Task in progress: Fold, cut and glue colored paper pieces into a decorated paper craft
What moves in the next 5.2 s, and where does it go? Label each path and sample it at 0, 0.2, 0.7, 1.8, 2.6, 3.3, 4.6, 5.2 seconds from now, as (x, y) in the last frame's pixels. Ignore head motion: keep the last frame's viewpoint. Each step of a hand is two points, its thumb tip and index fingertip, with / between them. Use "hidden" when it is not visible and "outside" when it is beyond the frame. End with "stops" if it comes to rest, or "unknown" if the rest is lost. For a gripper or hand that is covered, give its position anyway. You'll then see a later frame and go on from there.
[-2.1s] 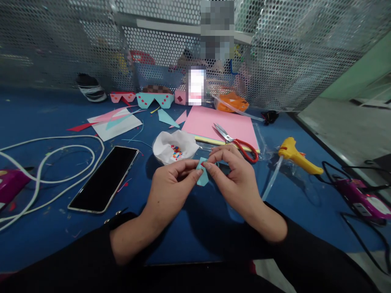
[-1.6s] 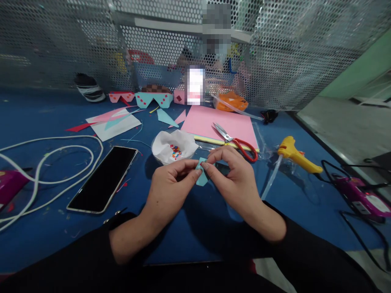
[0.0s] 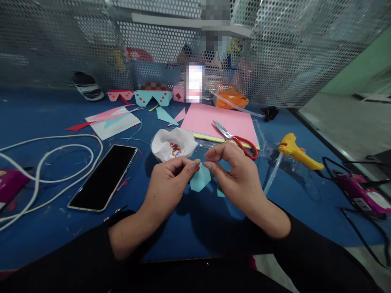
light blue paper glasses cutout: (203, 176) (208, 168) (211, 153) (207, 152) stops
yellow hot glue gun: (294, 151) (294, 151) (292, 146) (314, 136) (237, 190) stops
left hand: (201, 159)/(198, 176) (208, 167)/(206, 176) (199, 159)/(197, 164) (194, 156)/(195, 165) (197, 160)/(198, 165) (197, 161)/(200, 167) stops
right hand: (208, 160)/(208, 160) (213, 155)/(213, 154) (298, 155)/(292, 148) (297, 147)/(301, 151) (224, 192)/(225, 191) (224, 190)/(225, 193) (224, 192)/(228, 194) (224, 192)/(229, 194)

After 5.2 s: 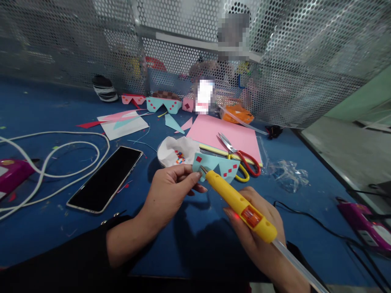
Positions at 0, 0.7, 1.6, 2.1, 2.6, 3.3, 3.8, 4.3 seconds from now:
light blue paper glasses cutout: (216, 163) (216, 162) (214, 162) (214, 164) (214, 162) (215, 164) (202, 148) (150, 133)
yellow hot glue gun: (241, 206) (242, 205) (264, 198) (317, 202) (235, 194) (283, 176) (291, 160) hidden
left hand: (204, 174)/(206, 179) (203, 174)/(206, 179) (203, 171)/(204, 179) (204, 173)/(204, 179) (204, 173)/(203, 181) (204, 173)/(205, 180) (191, 160)/(188, 162) (141, 152)/(139, 155)
right hand: (228, 207)/(233, 211) (227, 206)/(233, 210) (246, 199)/(244, 203) (295, 208)/(280, 200) (231, 202)/(233, 200) (271, 184)/(265, 179) (297, 166)/(302, 164) unknown

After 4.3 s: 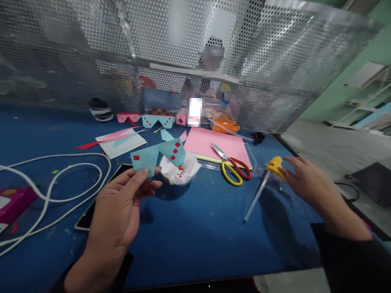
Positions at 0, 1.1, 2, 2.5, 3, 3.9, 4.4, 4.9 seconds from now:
light blue paper glasses cutout: (158, 151) (139, 150) (138, 148) (218, 161) (216, 175) (216, 171) stops
small red paper diamond: hidden hidden (184, 154) (243, 162) (222, 181) (217, 182) stops
left hand: (152, 169)/(150, 171) (136, 168)/(131, 176) (136, 167)/(135, 168) (208, 171)/(207, 177) (215, 182)/(217, 184) (218, 184)/(219, 184) (217, 184)/(218, 187) (218, 186)/(219, 189)

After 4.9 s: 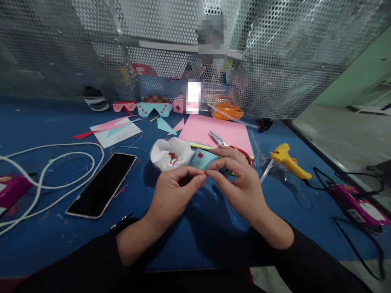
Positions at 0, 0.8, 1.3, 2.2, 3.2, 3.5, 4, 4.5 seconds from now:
light blue paper glasses cutout: (206, 160) (206, 165) (204, 167) (207, 168) (206, 176) (204, 176) (208, 169) (213, 162)
yellow hot glue gun: (287, 160) (287, 160) (287, 160) (287, 160) (287, 160) (287, 160) (287, 160) (280, 153)
small red paper diamond: (205, 173) (209, 170) (204, 170) (203, 172) hidden hidden (205, 170) (198, 163)
left hand: (206, 176)/(208, 179) (206, 173)/(197, 178) (206, 173)/(208, 170) (206, 173)/(209, 174) (207, 171)/(207, 179) (208, 172)/(204, 181) (210, 176)/(209, 180) (204, 169)/(201, 179)
right hand: (209, 170)/(209, 172) (214, 167)/(215, 173) (210, 169)/(210, 173) (210, 169)/(211, 169) (216, 168)/(214, 166) (215, 169)/(213, 167) (220, 165)/(218, 163) (278, 154)/(275, 147)

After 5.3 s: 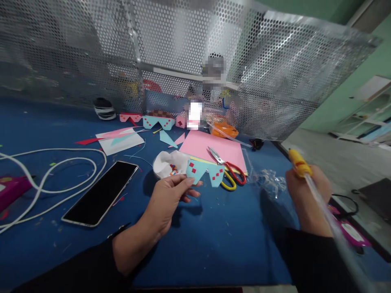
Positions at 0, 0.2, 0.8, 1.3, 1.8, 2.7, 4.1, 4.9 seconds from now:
yellow hot glue gun: (299, 164) (283, 166) (231, 210) stops
left hand: (199, 177)/(199, 185) (197, 175)/(196, 184) (197, 178)/(198, 177) stops
right hand: (286, 167)/(287, 172) (269, 171)/(261, 170) (217, 208)/(218, 207) (214, 208)/(219, 209) (214, 208)/(220, 210) (213, 206)/(222, 213) stops

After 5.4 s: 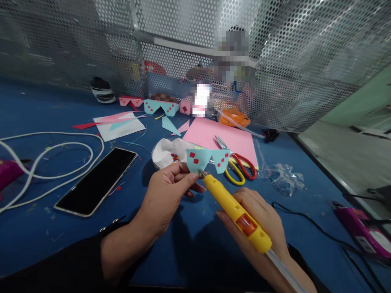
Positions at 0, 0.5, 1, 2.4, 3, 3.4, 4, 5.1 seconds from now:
light blue paper glasses cutout: (209, 155) (208, 156) (206, 152) (130, 118) (146, 129) (145, 130) (140, 129) (165, 136)
yellow hot glue gun: (236, 212) (238, 210) (313, 173) (291, 175) stops
small red paper diamond: (196, 161) (197, 162) (193, 158) (112, 132) (132, 140) (131, 141) (127, 140) (151, 145)
left hand: (205, 172)/(204, 172) (205, 172)/(203, 170) (202, 168)/(199, 167) (132, 143)/(129, 146) (144, 147)/(147, 146) (144, 148)/(146, 147) (141, 147)/(141, 146) (160, 153)/(160, 153)
right hand: (219, 206)/(228, 214) (220, 205)/(230, 212) (295, 171)/(284, 174) (187, 154)/(176, 155) (173, 154)/(171, 156) (175, 157)/(170, 158) (174, 153)/(172, 156) (206, 145)/(208, 146)

